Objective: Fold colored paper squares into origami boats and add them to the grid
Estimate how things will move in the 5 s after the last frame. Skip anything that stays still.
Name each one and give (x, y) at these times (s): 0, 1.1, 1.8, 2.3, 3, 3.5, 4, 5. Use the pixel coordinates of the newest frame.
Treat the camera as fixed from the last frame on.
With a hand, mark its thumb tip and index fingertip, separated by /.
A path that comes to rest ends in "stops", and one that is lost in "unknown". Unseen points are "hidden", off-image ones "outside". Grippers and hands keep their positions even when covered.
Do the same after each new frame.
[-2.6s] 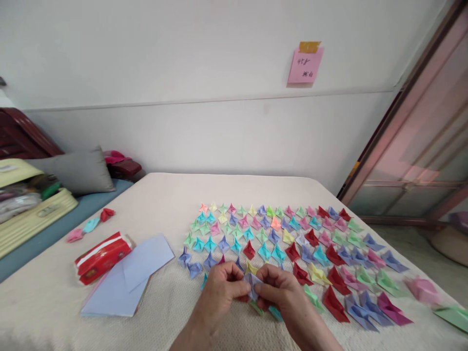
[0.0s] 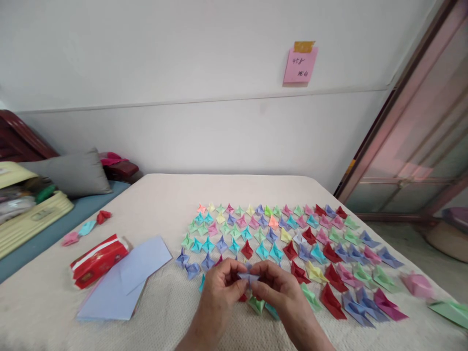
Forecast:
left hand: (252, 280)/(248, 276) (249, 282)/(249, 290) (243, 269)/(241, 267) (241, 269)/(239, 262) (247, 269)/(238, 255) (248, 275)/(247, 261) (252, 280)/(251, 282) (249, 283)/(251, 290)
right hand: (251, 282)/(250, 276) (253, 282)/(260, 292) (252, 278)/(258, 284) (251, 280)/(257, 281) (251, 275)/(259, 270) (254, 282)/(250, 284) (252, 282)/(254, 283) (260, 291)/(265, 301)

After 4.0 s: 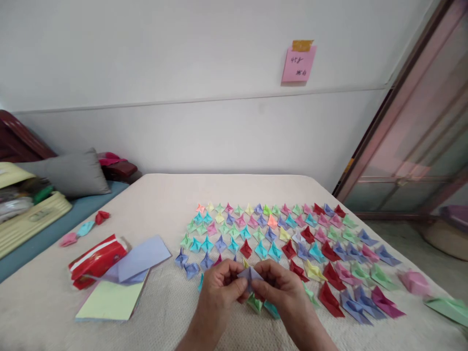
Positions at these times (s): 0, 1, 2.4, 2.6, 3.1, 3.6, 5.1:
left hand: (250, 279)/(249, 281) (248, 282)/(249, 289) (248, 279)/(249, 286) (249, 280)/(248, 292) (255, 279)/(248, 287) (247, 266)/(248, 281) (237, 267)/(239, 275)
right hand: (250, 281)/(253, 282) (258, 290)/(263, 300) (251, 279)/(251, 288) (251, 283)/(256, 301) (254, 279)/(260, 298) (253, 272)/(262, 292) (267, 269)/(270, 280)

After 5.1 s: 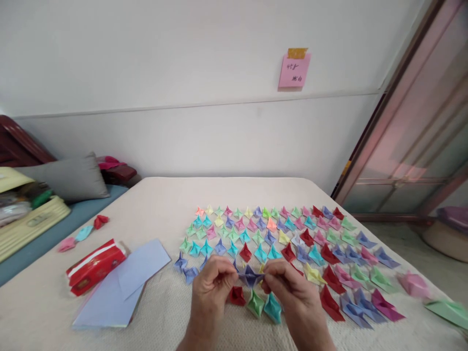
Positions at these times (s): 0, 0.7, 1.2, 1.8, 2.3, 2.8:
lavender origami boat: (250, 277) (247, 275) (243, 277) (292, 262) (444, 319) (420, 317)
left hand: (236, 271)/(238, 279) (231, 267)/(231, 272) (230, 261)/(230, 259) (219, 252)/(221, 254) (218, 252)/(219, 256) (236, 264)/(233, 265)
right hand: (266, 273)/(269, 284) (266, 275)/(268, 284) (261, 282)/(260, 294) (304, 270)/(306, 279) outside (439, 323)/(440, 332)

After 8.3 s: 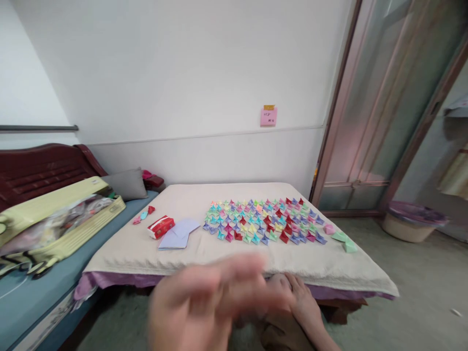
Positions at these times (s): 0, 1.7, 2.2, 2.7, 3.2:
creased lavender paper square: (186, 227) (185, 225) (173, 226) (223, 261) (241, 279)
left hand: (226, 268)/(223, 251) (195, 237)/(196, 230) (180, 229)/(180, 224) (203, 269)/(202, 255) (224, 285)/(218, 266)

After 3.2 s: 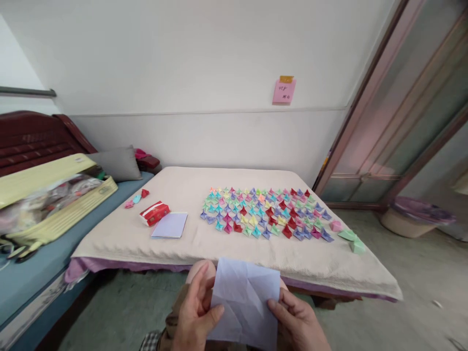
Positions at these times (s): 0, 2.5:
creased lavender paper square: (245, 302) (264, 299)
left hand: (223, 303)/(216, 272) (255, 312)/(249, 315)

